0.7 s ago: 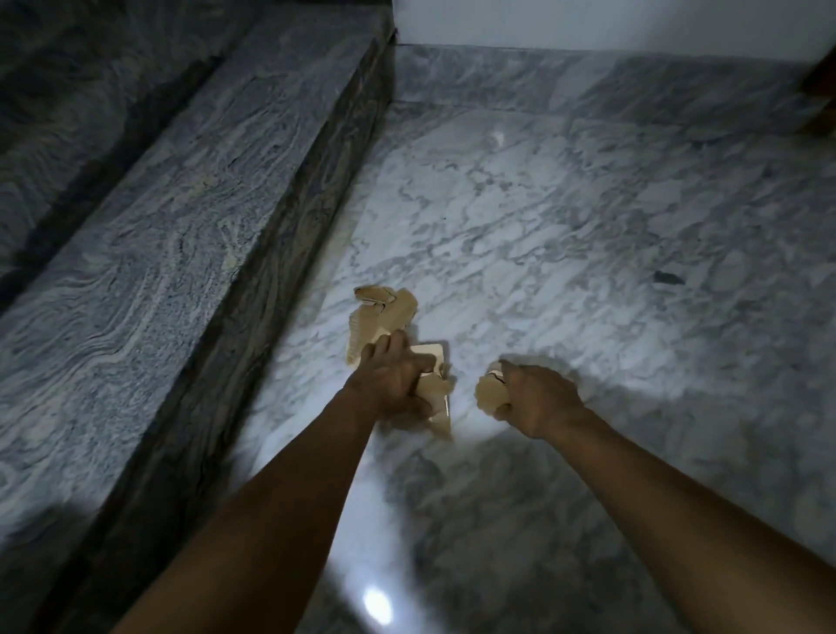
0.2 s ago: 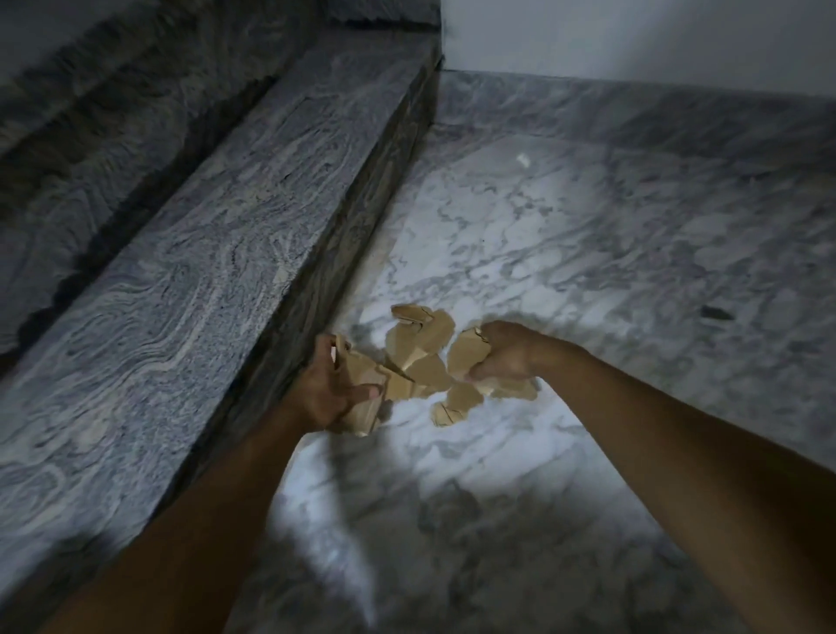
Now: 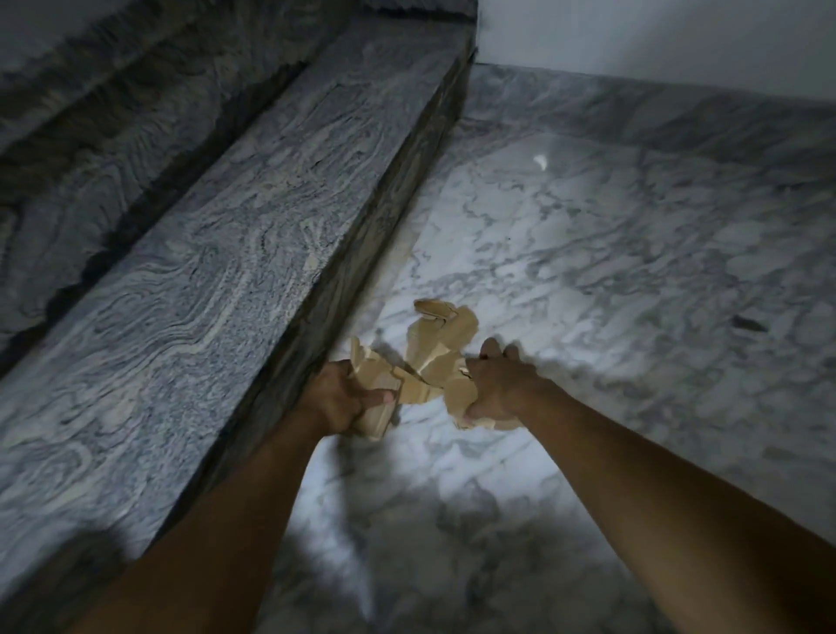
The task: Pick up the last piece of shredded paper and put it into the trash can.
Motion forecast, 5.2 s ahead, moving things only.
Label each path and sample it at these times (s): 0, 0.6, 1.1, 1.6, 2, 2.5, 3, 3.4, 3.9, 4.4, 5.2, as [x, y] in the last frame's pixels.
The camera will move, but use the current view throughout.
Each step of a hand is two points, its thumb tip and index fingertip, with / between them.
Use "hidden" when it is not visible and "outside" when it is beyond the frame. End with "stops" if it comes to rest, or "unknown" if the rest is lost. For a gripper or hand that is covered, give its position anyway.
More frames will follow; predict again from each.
bunch of torn brown cardboard scraps: [425, 373] [471, 357] [475, 364] [478, 347] [474, 349] [467, 345] [494, 387] [494, 388] [492, 390] [422, 396] [607, 403]
left hand: [386, 398]/[373, 379] [483, 374]/[441, 325] [463, 364]/[455, 347] [473, 337]/[446, 309] [466, 338]/[444, 315] [469, 341]/[451, 334] [489, 396]/[462, 365] [490, 402]/[450, 385] [486, 407]/[455, 383] [419, 431]/[411, 405] [601, 369]/[591, 373]
right hand: [463, 420]/[467, 368] [546, 399]/[555, 362] [546, 409]/[562, 373] [552, 382]/[562, 364] [553, 385]/[563, 365] [559, 389]/[563, 368] [557, 393]/[566, 369] [563, 390]/[571, 364] [508, 471]/[502, 419] [502, 464]/[513, 413] [641, 383]/[623, 360]

